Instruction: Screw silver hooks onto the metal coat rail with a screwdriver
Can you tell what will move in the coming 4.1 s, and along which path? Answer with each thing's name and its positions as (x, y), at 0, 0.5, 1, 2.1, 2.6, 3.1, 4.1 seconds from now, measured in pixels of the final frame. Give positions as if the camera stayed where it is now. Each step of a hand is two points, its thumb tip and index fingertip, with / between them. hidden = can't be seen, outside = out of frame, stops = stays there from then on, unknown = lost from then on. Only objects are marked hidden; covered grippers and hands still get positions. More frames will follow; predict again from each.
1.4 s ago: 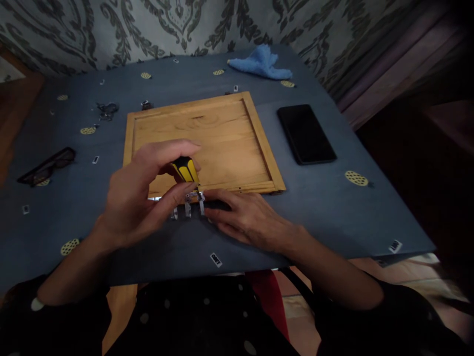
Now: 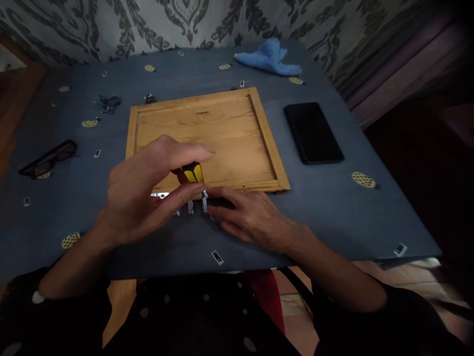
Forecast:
left hand: (200, 184)/(210, 158) (200, 183)/(206, 154) (198, 186)/(202, 159) (197, 179)/(198, 158) (203, 178)/(225, 156) (243, 154)/(213, 195) (251, 140)/(207, 191)

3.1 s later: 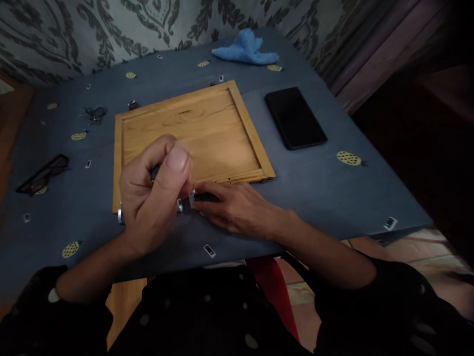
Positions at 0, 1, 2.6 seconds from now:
left hand: (191, 146)/(181, 189) (190, 132)/(173, 185) unknown
right hand: (204, 211)/(193, 206) (204, 212)/(194, 207) (200, 201)/(197, 206)

